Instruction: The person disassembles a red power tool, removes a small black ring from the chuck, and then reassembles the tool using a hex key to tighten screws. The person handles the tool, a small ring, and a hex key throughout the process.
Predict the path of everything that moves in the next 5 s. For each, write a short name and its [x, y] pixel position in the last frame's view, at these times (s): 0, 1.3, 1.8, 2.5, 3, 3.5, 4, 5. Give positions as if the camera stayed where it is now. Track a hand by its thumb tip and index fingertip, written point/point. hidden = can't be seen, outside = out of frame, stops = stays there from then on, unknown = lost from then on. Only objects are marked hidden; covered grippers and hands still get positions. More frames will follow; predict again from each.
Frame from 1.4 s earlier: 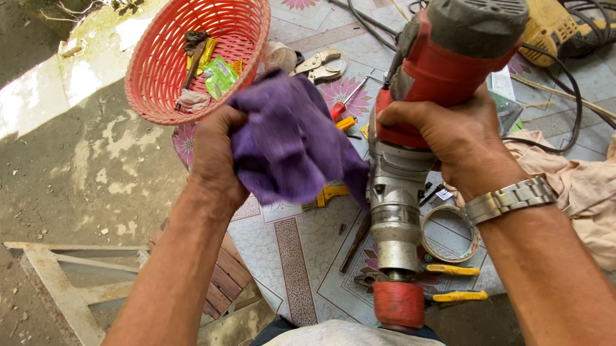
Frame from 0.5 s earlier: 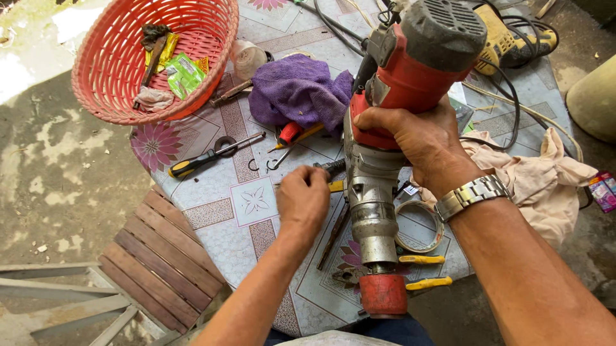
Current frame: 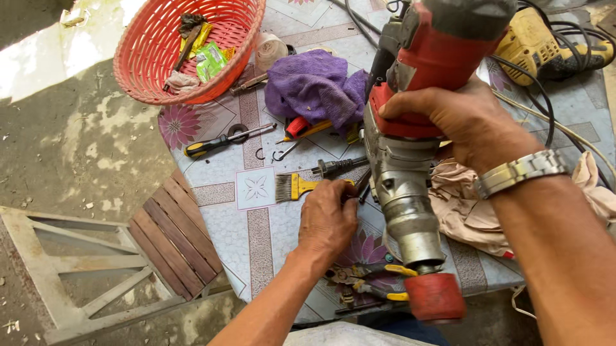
red rotary hammer power tool: [416, 135] [422, 151] [423, 142] [429, 142] [434, 143] [432, 142] [431, 143] [439, 141]
left hand: [353, 198]/[352, 191] [364, 129]/[364, 113] [380, 112]/[378, 103] [396, 119]/[399, 110] [404, 133]/[412, 118] [408, 138]/[414, 125] [419, 126]/[404, 128] [417, 127]/[410, 126]
right hand: [387, 106]/[398, 63] [394, 152]/[398, 110] [387, 164]/[414, 85] [388, 151]/[443, 107] [397, 161]/[445, 162] [398, 160]/[443, 156] [395, 160]/[444, 154] [401, 156]/[446, 150]

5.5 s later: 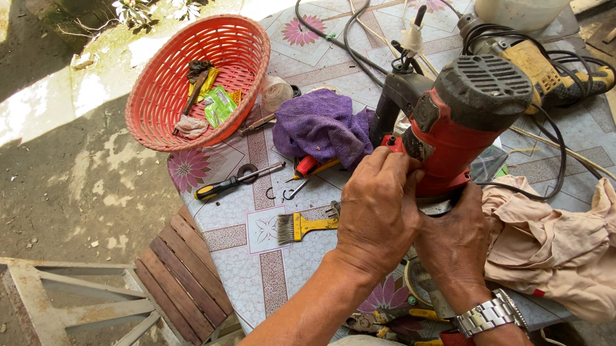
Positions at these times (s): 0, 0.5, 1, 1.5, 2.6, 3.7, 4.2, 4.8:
red rotary hammer power tool: [443, 178] [439, 179] [440, 179] [439, 178] [434, 180] [433, 177] [431, 178] [430, 181]
left hand: [416, 174]/[414, 167] [414, 174]/[412, 168] [413, 172]/[410, 167] [417, 181]/[393, 171] [416, 185]/[395, 173] [406, 180]/[405, 173] [410, 176]/[400, 175] [403, 187]/[397, 182]

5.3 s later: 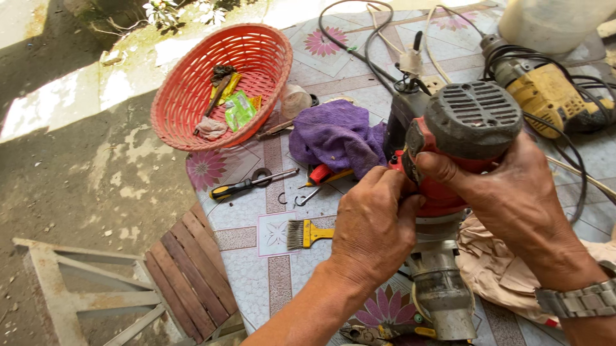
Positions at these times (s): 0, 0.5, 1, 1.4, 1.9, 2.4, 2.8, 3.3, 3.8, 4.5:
left hand: [416, 199]/[409, 189] [415, 203]/[411, 192] [409, 199]/[406, 186] [421, 199]/[403, 191] [413, 200]/[404, 188] [406, 203]/[406, 198] [410, 203]/[399, 201] [408, 203]/[412, 195] [413, 203]/[400, 198] [406, 205]/[409, 190]
right hand: [424, 171]/[454, 128] [414, 170]/[444, 130] [414, 177]/[430, 143] [417, 173]/[428, 142] [416, 175]/[427, 133] [416, 178]/[430, 144] stops

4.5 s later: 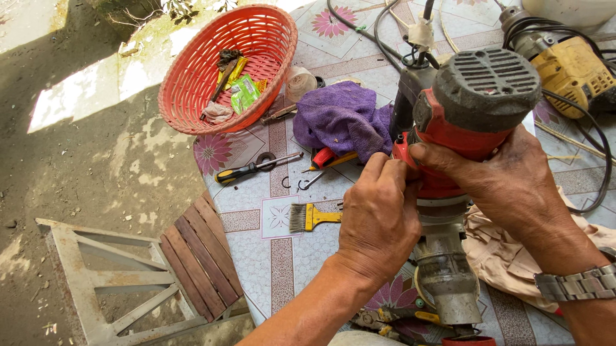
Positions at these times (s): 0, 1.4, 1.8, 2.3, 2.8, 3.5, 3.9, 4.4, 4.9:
black bolt: hidden hidden hidden hidden [375, 221] [375, 207] [375, 197] hidden hidden
left hand: [408, 186]/[410, 171] [407, 184]/[407, 174] [407, 184]/[409, 175] [379, 176]/[385, 174] [353, 221]/[354, 219] [374, 229]/[365, 225] [363, 199]/[359, 197] [421, 165]/[420, 150] [437, 159]/[422, 152]
right hand: [419, 152]/[435, 119] [414, 153]/[435, 119] [413, 154]/[434, 122] [414, 155]/[432, 117] [424, 149]/[437, 112] [419, 151]/[448, 104] [410, 186]/[458, 115] [408, 185]/[465, 149] [444, 185]/[461, 165]

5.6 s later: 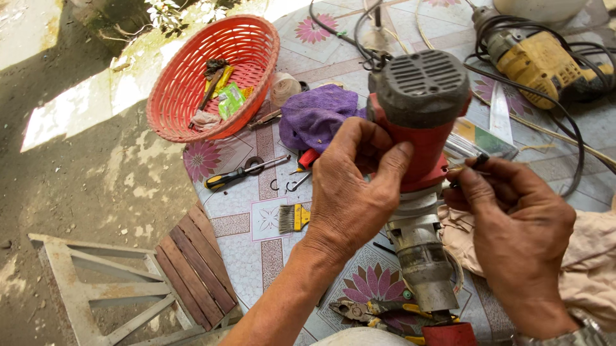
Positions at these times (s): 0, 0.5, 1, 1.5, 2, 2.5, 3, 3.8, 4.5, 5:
black bolt: [476, 161] [470, 152] [463, 149] [459, 150] [461, 151] [453, 163] hidden hidden hidden hidden
left hand: [408, 145]/[389, 149] [404, 129]/[355, 107] [405, 132]/[377, 71] [411, 128]/[380, 65] [408, 133]/[377, 70] [411, 136]/[379, 73] [414, 135]/[382, 71] [418, 132]/[384, 70] [414, 138]/[381, 74] [415, 134]/[383, 67]
right hand: [465, 175]/[467, 164] [462, 161]/[463, 152] [456, 163]/[457, 152] [457, 164]/[455, 154] [456, 163]/[452, 155] [448, 178]/[463, 148] [453, 172]/[451, 158] [449, 177]/[451, 165] stops

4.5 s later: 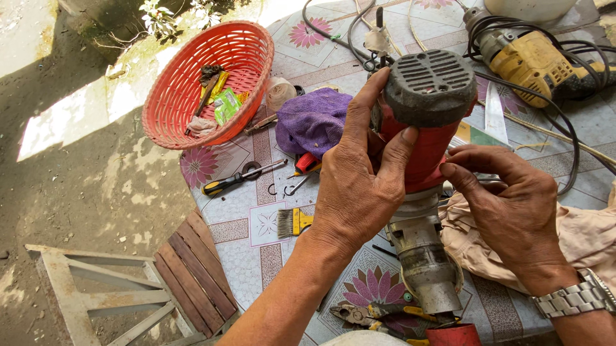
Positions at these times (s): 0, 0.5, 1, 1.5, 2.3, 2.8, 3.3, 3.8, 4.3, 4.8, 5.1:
red rotary hammer power tool: [417, 178] [416, 176] [418, 176] [419, 173] [418, 174] [418, 176] [415, 176] [410, 179] [416, 179] [406, 178] [402, 183]
left hand: [411, 135]/[377, 71] [412, 131]/[378, 64] [415, 129]/[383, 61] [412, 132]/[380, 66] [410, 133]/[378, 69] [415, 128]/[379, 67] [409, 131]/[376, 66] [401, 135]/[375, 72] [356, 154]/[350, 122] [303, 221]/[301, 213] [335, 262]/[314, 257]
right hand: [450, 170]/[449, 159] [450, 173]/[451, 162] [450, 173]/[452, 164] [452, 175]/[449, 159] [452, 175]/[447, 161] [452, 171]/[448, 159] [450, 172]/[445, 161] [428, 174]/[458, 114] [393, 166]/[421, 97] [393, 158]/[424, 97] [376, 154]/[413, 99]

